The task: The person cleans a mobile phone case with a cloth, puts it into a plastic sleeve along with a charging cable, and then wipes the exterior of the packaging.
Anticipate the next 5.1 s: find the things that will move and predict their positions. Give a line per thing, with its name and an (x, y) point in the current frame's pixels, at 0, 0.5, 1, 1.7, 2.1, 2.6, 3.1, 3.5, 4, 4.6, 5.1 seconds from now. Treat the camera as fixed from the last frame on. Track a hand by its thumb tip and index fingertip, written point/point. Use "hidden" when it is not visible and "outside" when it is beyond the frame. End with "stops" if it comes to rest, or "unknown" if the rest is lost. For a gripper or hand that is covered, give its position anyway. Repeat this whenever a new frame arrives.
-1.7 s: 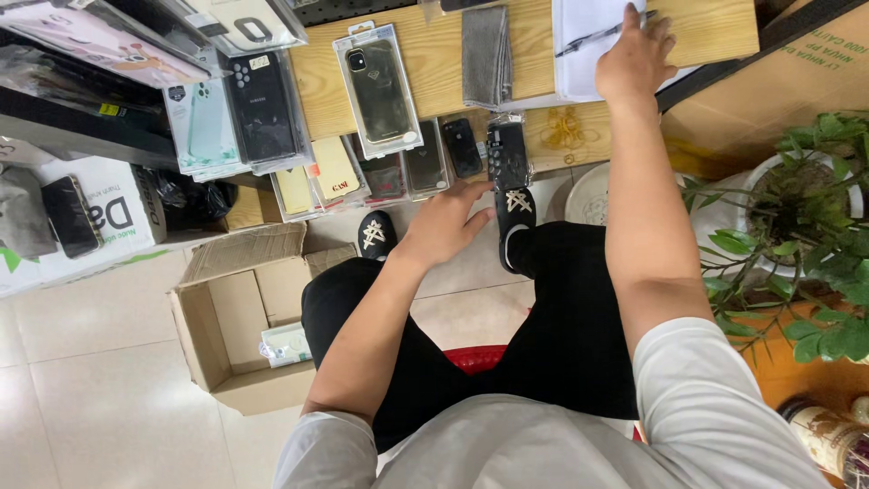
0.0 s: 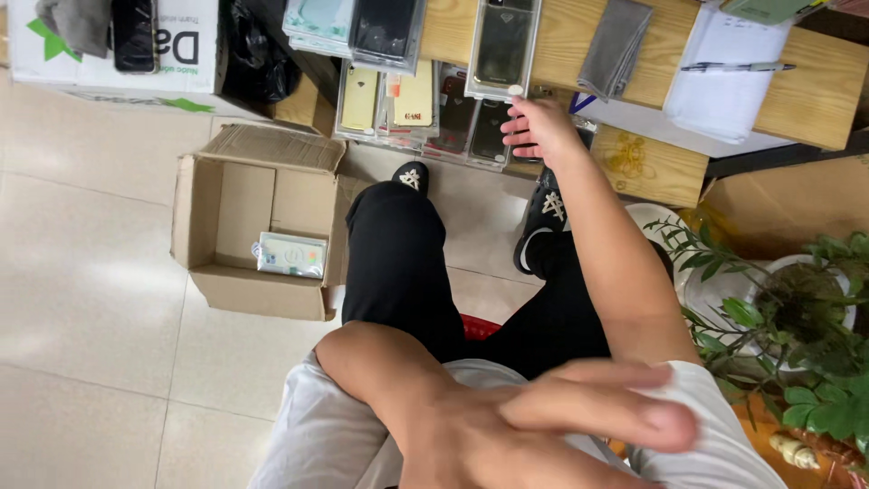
olive phone case in clear retail box: (504, 43) (524, 29) (501, 41) (347, 155) (274, 148) (256, 176) (239, 177) (235, 190) (219, 182) (356, 218) (356, 218)
right hand: (514, 96)/(509, 113) (542, 77)/(531, 87) (523, 84)/(518, 86) (442, 181)/(434, 181) (430, 267)/(433, 246) (395, 312)/(393, 303) (396, 307)/(391, 302) (392, 302)/(387, 299) (390, 302)/(385, 303) (388, 301)/(384, 300) (387, 303)/(380, 306)

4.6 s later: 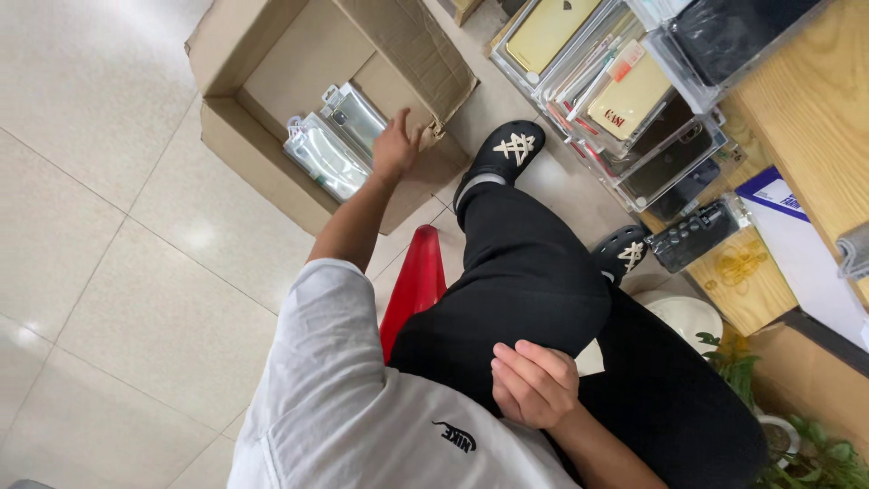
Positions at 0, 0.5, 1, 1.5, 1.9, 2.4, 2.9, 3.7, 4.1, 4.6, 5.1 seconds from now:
black phone case in plastic sleeve: (733, 30) (733, 30) (733, 30) (733, 30) (733, 30) (733, 30) outside outside outside outside outside
gray cleaning cloth: (855, 251) (855, 251) (855, 251) (855, 251) (855, 251) (855, 251) (855, 251) (855, 251) (855, 251) (855, 251) outside
left hand: (423, 121)/(408, 108) (398, 176)/(395, 171) (515, 189)/(506, 208) (717, 280)/(719, 277) (861, 327)/(850, 292) (848, 123)/(779, 81) (730, 25)/(676, 47) (842, 265)/(826, 244) outside/(835, 90) outside outside
right hand: (501, 376)/(491, 363) (507, 390)/(492, 380) (703, 349)/(696, 342) (802, 300)/(799, 286) outside (802, 285)/(775, 229) (741, 281)/(734, 261) outside outside outside outside

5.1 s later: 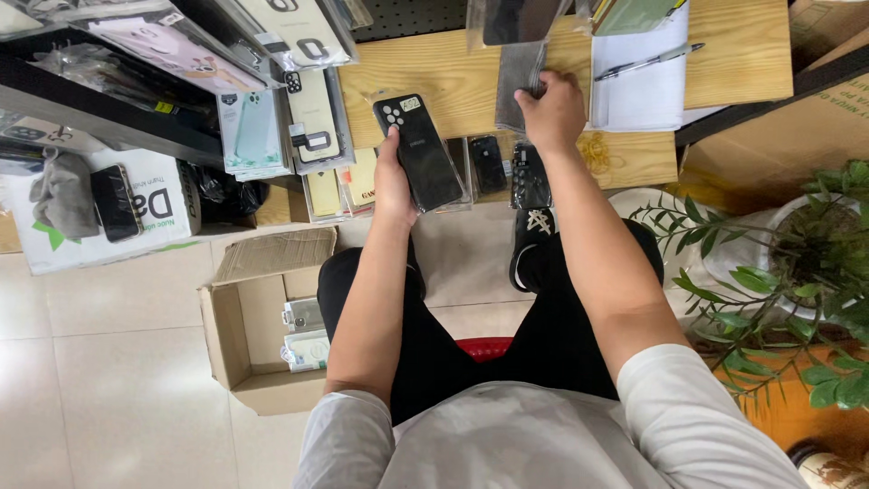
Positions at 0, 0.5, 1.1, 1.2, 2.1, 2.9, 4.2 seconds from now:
black phone case in plastic sleeve: (418, 152) (403, 101) stops
gray cleaning cloth: (520, 84) (529, 79) (462, 128) (458, 123) (452, 131) (448, 143) (462, 162)
left hand: (393, 130)/(415, 127) (397, 125)/(358, 111) (472, 164)/(470, 113) (457, 159)/(466, 128) (404, 141)/(415, 110) (362, 162)/(366, 148) (450, 161)/(432, 144)
right hand: (519, 92)/(538, 76) (527, 90)/(527, 87) (473, 146)/(466, 116) (458, 155)/(460, 136) (502, 115)/(511, 113) (525, 115)/(533, 89) (501, 142)/(486, 146)

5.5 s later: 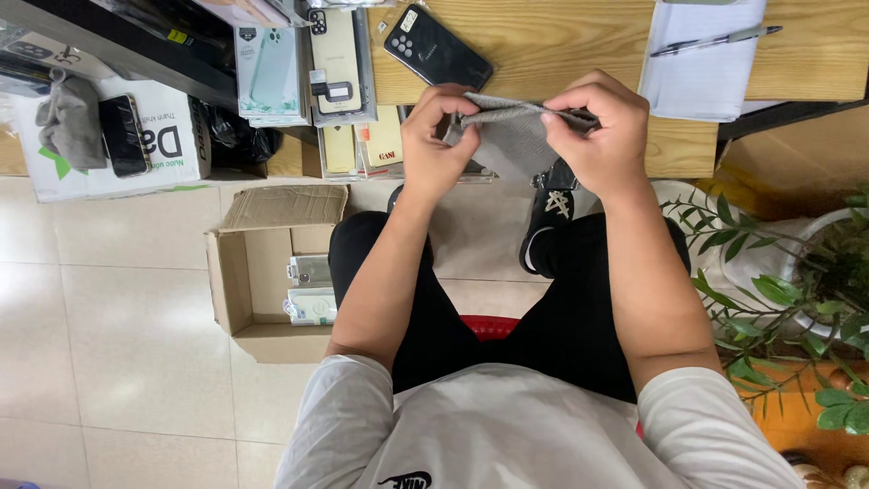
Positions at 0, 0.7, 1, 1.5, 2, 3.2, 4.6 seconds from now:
gray cleaning cloth: (513, 129) (499, 139) (498, 141) (498, 136) (493, 137) (473, 129) (511, 119)
left hand: (472, 123)/(473, 113) (480, 127)/(489, 130) (480, 127)/(487, 124) (491, 130)/(493, 129) (479, 127)/(479, 121) (453, 125)/(464, 120) (462, 118)/(452, 119)
right hand: (546, 109)/(550, 107) (520, 146)/(508, 130) (500, 163)/(499, 127) (502, 126)/(508, 126) (505, 150)/(513, 135) (484, 155)/(490, 107) (531, 107)/(565, 111)

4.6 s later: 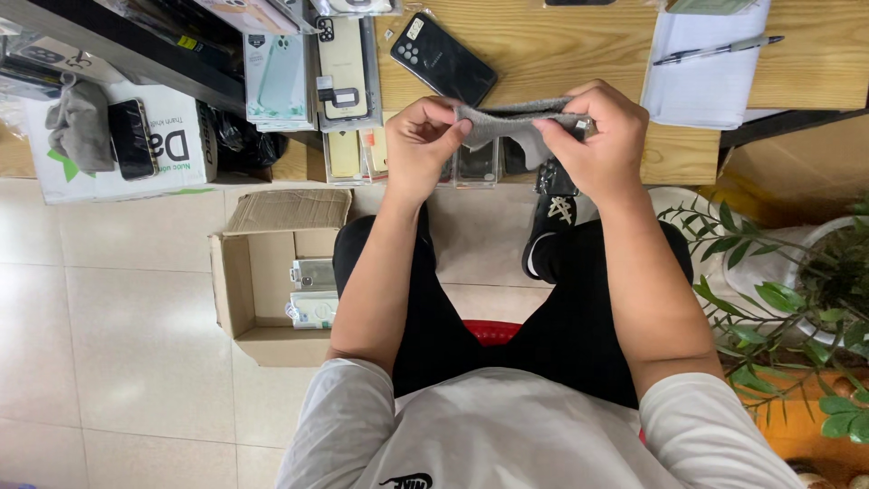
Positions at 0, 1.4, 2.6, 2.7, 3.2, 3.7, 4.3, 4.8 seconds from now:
gray cleaning cloth: (516, 125) (508, 133) (559, 53) (558, 65) (560, 62) (575, 52) (578, 79) (542, 73)
left hand: (468, 124)/(458, 125) (452, 125)/(440, 88) (513, 42)/(525, 10) (510, 50)/(524, 28) (515, 72)/(518, 52) (505, 76)/(528, 35) (535, 5)/outside (509, 52)/(519, 28)
right hand: (536, 113)/(570, 118) (542, 133)/(561, 101) (607, 27)/(613, 13) (604, 35)/(604, 25) (610, 42)/(610, 31) (661, 54)/(656, 28) outside/(679, 6) (592, 59)/(587, 39)

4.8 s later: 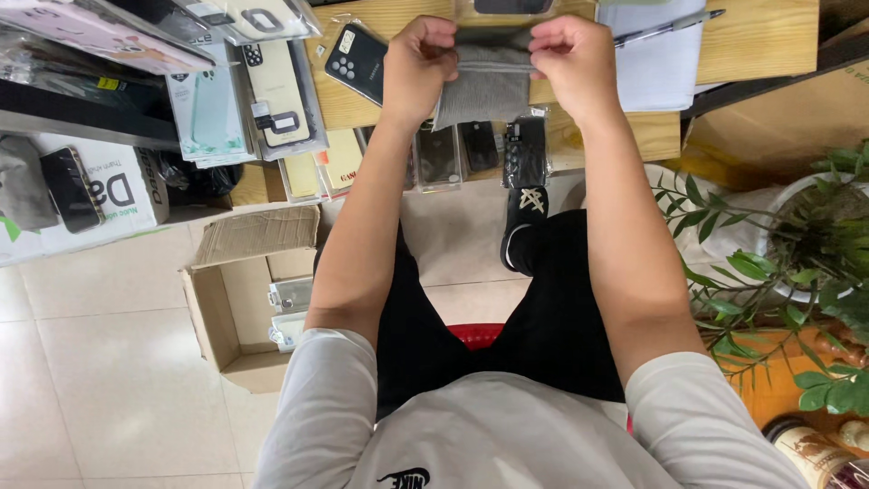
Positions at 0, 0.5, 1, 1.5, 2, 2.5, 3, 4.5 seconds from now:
gray cleaning cloth: (486, 76) (488, 75) (496, 70) (495, 72) (500, 56) stops
left hand: (450, 58)/(455, 32) (451, 104)/(462, 84) (472, 77)/(469, 54) (475, 72)/(449, 38) (478, 57)/(474, 33) (468, 85)/(475, 79) (467, 106)/(458, 103) (491, 75)/(473, 34)
right hand: (535, 56)/(527, 36) (534, 57)/(534, 38) (527, 41)/(535, 24) (526, 42)/(532, 50) (523, 42)/(527, 9) (539, 79)/(532, 58) (535, 88)/(535, 53) (536, 44)/(537, 15)

